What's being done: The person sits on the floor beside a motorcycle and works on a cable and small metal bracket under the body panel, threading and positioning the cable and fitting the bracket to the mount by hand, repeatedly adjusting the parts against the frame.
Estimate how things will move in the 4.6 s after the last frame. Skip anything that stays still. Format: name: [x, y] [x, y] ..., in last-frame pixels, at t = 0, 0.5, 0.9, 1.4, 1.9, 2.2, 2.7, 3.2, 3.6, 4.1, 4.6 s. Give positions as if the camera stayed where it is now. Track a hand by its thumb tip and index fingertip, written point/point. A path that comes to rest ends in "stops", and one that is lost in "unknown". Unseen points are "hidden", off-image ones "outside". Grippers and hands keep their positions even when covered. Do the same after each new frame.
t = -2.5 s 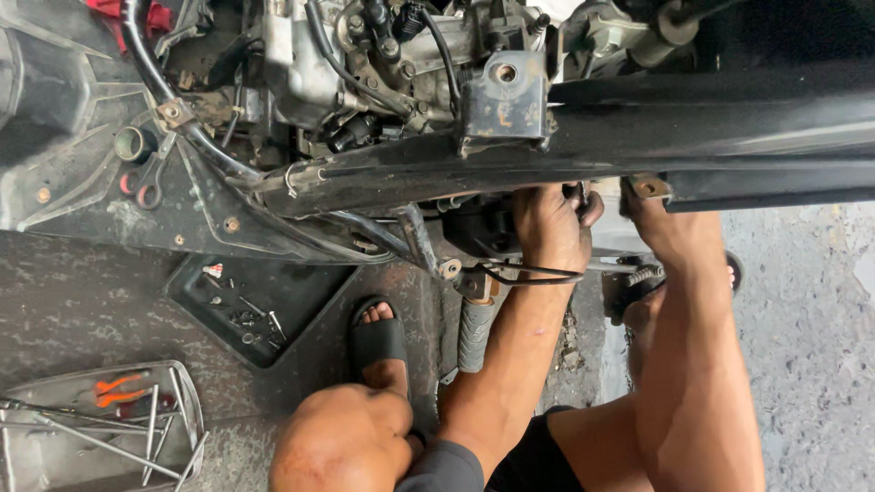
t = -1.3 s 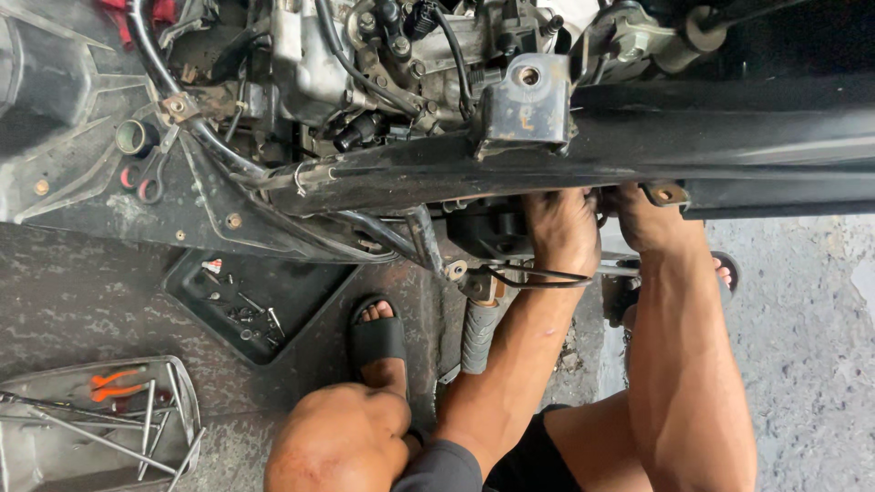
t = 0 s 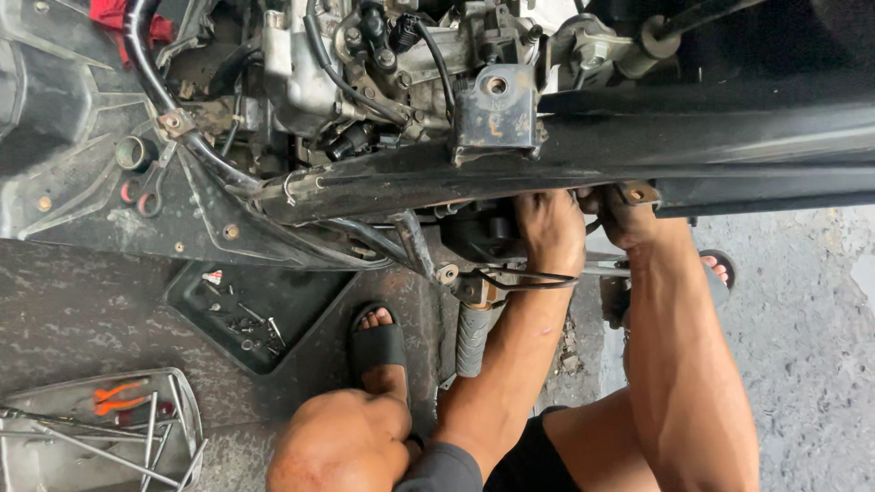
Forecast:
black sheathed cable with metal clip: [593, 224] [582, 196] [581, 203] [583, 208] [584, 213] [602, 244] [600, 230] [599, 217] [599, 208] [600, 197] [609, 198]
left hand: [553, 160]/[581, 178] [559, 160]/[575, 159] [548, 164]/[559, 163] [566, 166]/[571, 161] [542, 159]/[557, 164] [533, 167]/[539, 152] [544, 171]/[551, 161] [559, 149]/[572, 148] [580, 154]/[578, 142] [563, 145]/[572, 142] [571, 163]/[571, 155]
right hand: [579, 139]/[578, 156] [560, 171]/[565, 141] [576, 128]/[567, 143] [564, 165]/[576, 136] [573, 123]/[562, 152] [582, 153]/[577, 162] [558, 144]/[583, 124] [576, 128]/[586, 143] [570, 145]/[576, 127] [570, 131]/[564, 137] [601, 122]/[603, 133]

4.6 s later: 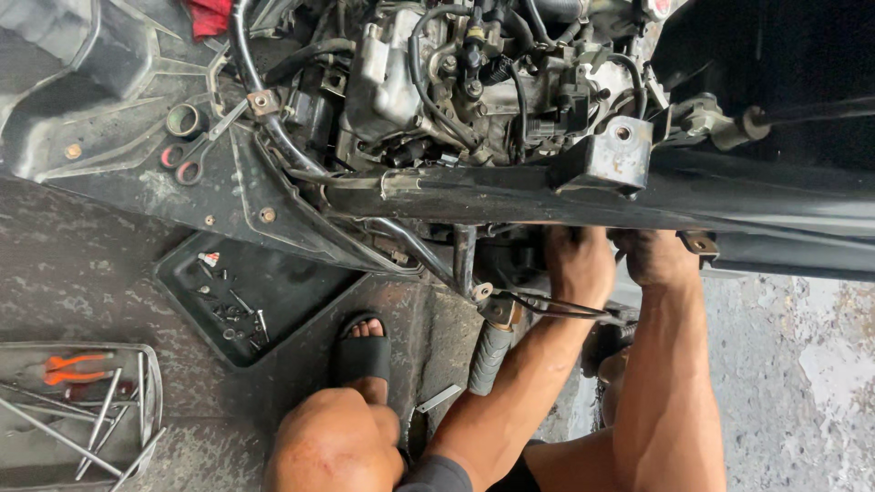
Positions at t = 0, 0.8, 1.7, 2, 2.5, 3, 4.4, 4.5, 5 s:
black sheathed cable with metal clip: [619, 254] [621, 311] [617, 314] [619, 314] [635, 324] [625, 359] hidden hidden hidden
left hand: [589, 216]/[588, 209] [579, 272]/[582, 247] [606, 239]/[607, 228] [605, 232]/[610, 235] [598, 227]/[606, 238] [608, 246]/[616, 256] [452, 461]/[450, 402] [316, 483]/[319, 429] outside
right hand: [626, 185]/[624, 195] [623, 236]/[624, 241] [623, 246]/[628, 225] [624, 245]/[619, 233] [633, 271]/[625, 261] [630, 320]/[616, 309] unknown

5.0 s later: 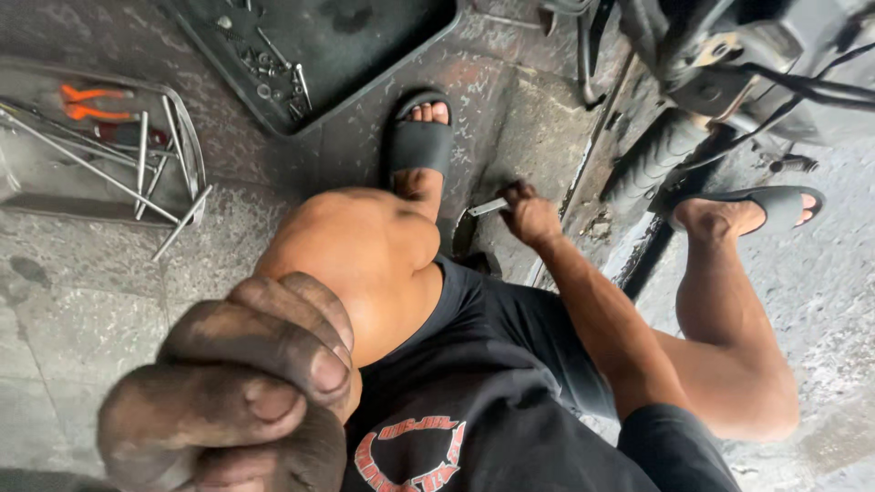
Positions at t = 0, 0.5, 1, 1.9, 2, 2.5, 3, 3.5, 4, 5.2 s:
black sheathed cable with metal clip: hidden [786, 88] outside [818, 78] [815, 76] [849, 2] [800, 43] [793, 25] [801, 31] [636, 143]
silver utility knife blade: [489, 206] [589, 210] [717, 215] outside outside outside outside outside outside [813, 26]
left hand: [325, 376]/[324, 338] [685, 229]/[688, 201] outside outside outside [844, 13]/outside [787, 43]/[808, 3] [776, 49]/outside [790, 52]/outside [644, 97]/[657, 101]
right hand: [488, 199]/[489, 178] [517, 195]/[515, 186] [715, 230]/[718, 218] [847, 71]/[823, 69] [827, 87]/[806, 84] [827, 104]/[829, 95] outside/[821, 83] [854, 51]/[828, 76] [844, 56]/[837, 69] [782, 56]/[786, 35]

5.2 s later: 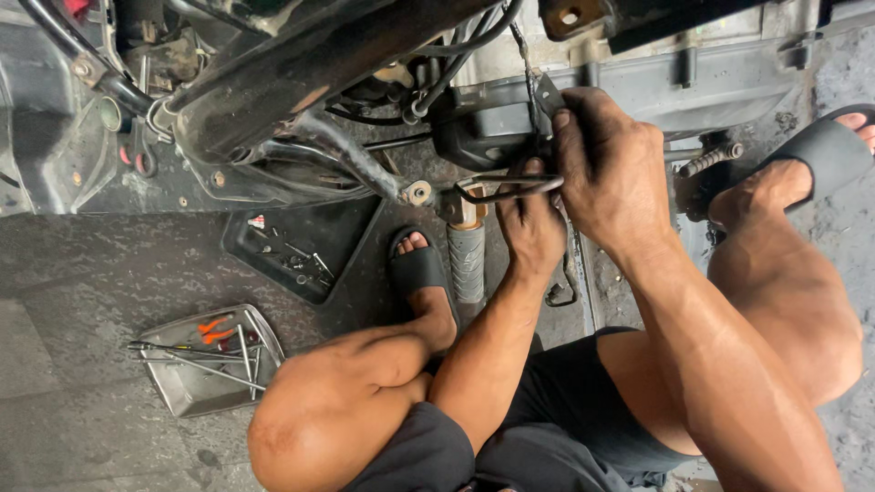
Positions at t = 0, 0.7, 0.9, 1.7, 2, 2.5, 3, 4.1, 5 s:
black sheathed cable with metal clip: [554, 198] [542, 193] [562, 279] [566, 262] [565, 260] [565, 260] [529, 126] [546, 149] [569, 188]
silver utility knife blade: [548, 97] [540, 82] [538, 88] [525, 105] [526, 103] [525, 96] [537, 103] [547, 119] [637, 76]
left hand: [533, 166]/[553, 159] [531, 178]/[549, 171] [534, 184]/[541, 169] [534, 180]/[545, 170] [537, 177]/[546, 169] [547, 170]/[548, 159] [564, 166]/[560, 169] [565, 169]/[561, 155] [548, 151]/[582, 183]
right hand: [565, 113]/[565, 95] [551, 104]/[552, 83] [550, 104]/[550, 83] [536, 104]/[540, 94] [538, 114]/[541, 97] [538, 129]/[543, 101] [544, 139]/[549, 99] [555, 146]/[560, 113] [641, 94]/[644, 87]

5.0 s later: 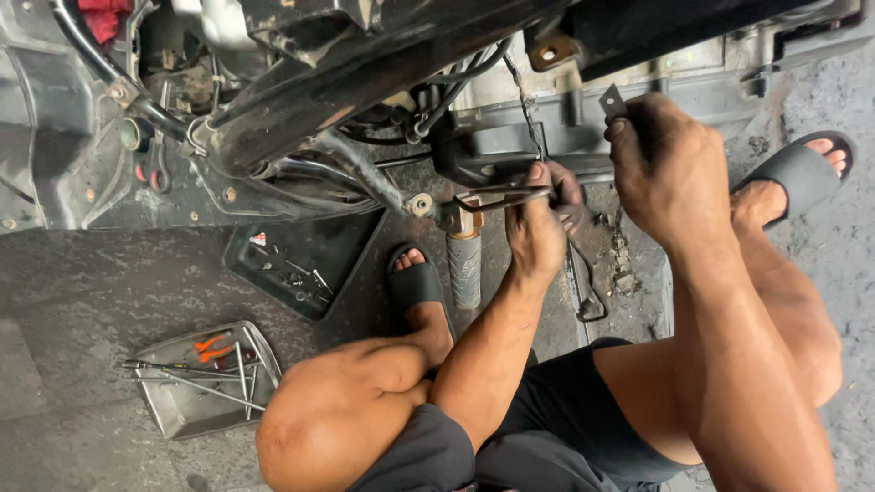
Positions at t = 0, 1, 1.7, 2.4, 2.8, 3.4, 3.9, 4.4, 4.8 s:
black sheathed cable with metal clip: [556, 205] [574, 152] [595, 127] [590, 173] [585, 187] [608, 161] [608, 124] [594, 122] [594, 123]
silver utility knife blade: [614, 105] hidden hidden hidden hidden [729, 133] hidden hidden hidden
left hand: [536, 172]/[568, 201] [585, 137]/[590, 136] [577, 117]/[607, 133] [551, 118]/[575, 146] [553, 126]/[567, 168] [586, 104]/[605, 96] [590, 93]/[608, 95] [576, 104]/[595, 114] [568, 87]/[584, 100]
right hand: [618, 121]/[620, 115] [577, 100]/[583, 88] [609, 89]/[599, 98] [582, 98]/[567, 103] [661, 40]/[660, 30] [702, 158]/[723, 147] [600, 78]/[609, 58] [639, 76]/[645, 65] [685, 100]/[694, 66]

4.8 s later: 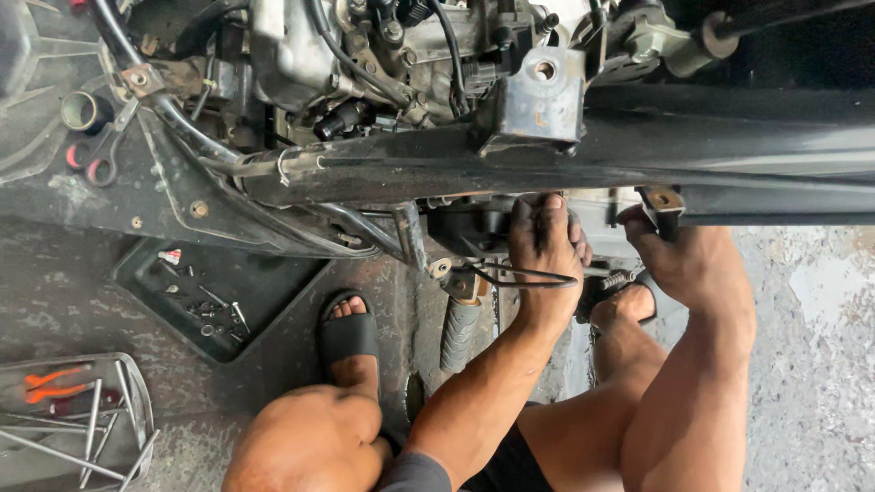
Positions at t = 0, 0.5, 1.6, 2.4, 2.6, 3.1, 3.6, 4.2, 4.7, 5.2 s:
black sheathed cable with metal clip: [570, 225] [571, 217] [571, 221] [582, 218] [582, 217] [595, 227] [586, 228] [586, 230] [583, 238] [583, 236]
left hand: [556, 194]/[564, 206] [554, 194]/[562, 194] [559, 187]/[572, 200] [570, 186]/[581, 188] [572, 188]/[584, 198] [583, 202]/[585, 197] [554, 178]/[555, 169] [556, 179]/[556, 172] [560, 180]/[567, 179] [563, 191]/[570, 180]
right hand: [629, 224]/[637, 202] [574, 185]/[573, 174] [645, 258]/[654, 259] [599, 215]/[591, 217] [605, 213]/[595, 214] [608, 203]/[606, 195] [618, 192]/[627, 188] [613, 202]/[626, 188] [597, 194]/[593, 199] [590, 213]/[601, 194]

